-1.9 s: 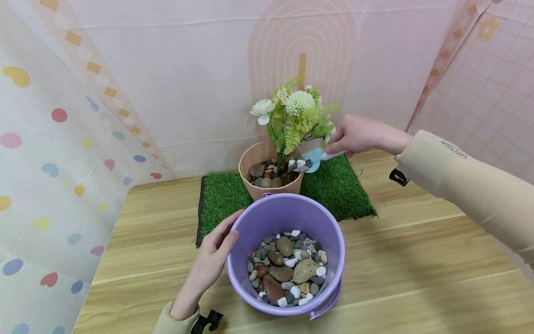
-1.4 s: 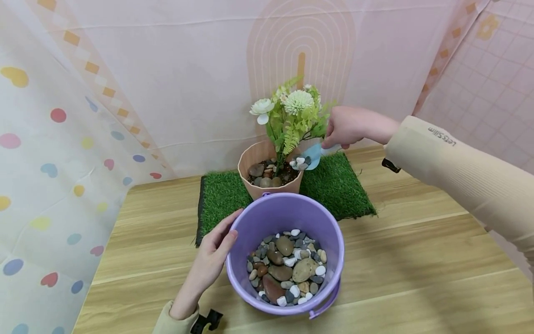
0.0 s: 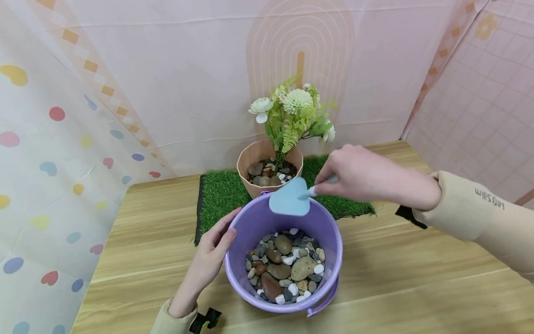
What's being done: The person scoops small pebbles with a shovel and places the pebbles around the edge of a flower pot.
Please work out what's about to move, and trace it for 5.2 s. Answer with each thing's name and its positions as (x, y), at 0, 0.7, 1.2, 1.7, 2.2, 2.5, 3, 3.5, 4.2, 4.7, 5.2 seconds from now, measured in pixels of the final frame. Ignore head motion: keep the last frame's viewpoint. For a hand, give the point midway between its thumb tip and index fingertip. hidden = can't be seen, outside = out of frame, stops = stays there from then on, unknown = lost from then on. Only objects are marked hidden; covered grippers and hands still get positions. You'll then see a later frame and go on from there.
light blue garden shovel: (295, 197) (281, 245) (275, 247) (271, 260) (270, 254) (272, 248) (283, 239) (298, 211) (317, 160) (319, 153) (318, 145)
scoop of brown and cream pebbles: (256, 270) (256, 270) (256, 270) (250, 270) (247, 265) (248, 259) (259, 249) (273, 218) (293, 161) (298, 157) (284, 173)
right hand: (301, 193) (285, 238) (277, 244) (276, 253) (276, 244) (280, 237) (293, 229) (309, 203) (325, 156) (324, 149) (322, 141)

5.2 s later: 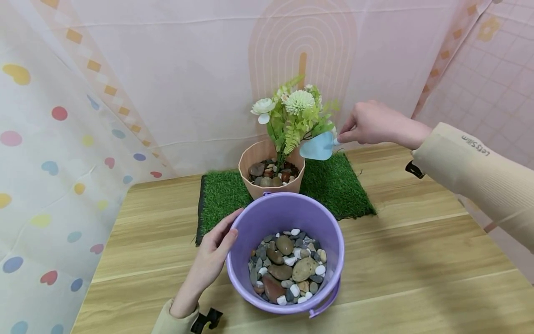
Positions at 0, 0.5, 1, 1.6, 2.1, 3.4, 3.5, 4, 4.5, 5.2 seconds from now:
light blue garden shovel: (320, 146) (328, 157) (343, 173) (360, 201) (367, 215) (369, 226) stops
left hand: (230, 218) (230, 217) (229, 218) (229, 218) (229, 218) (229, 218) (229, 218) (221, 213) (208, 194) (227, 164)
right hand: (324, 142) (335, 154) (353, 172) (368, 202) (374, 221) (364, 251) (363, 251) (356, 232) (324, 189) (290, 156)

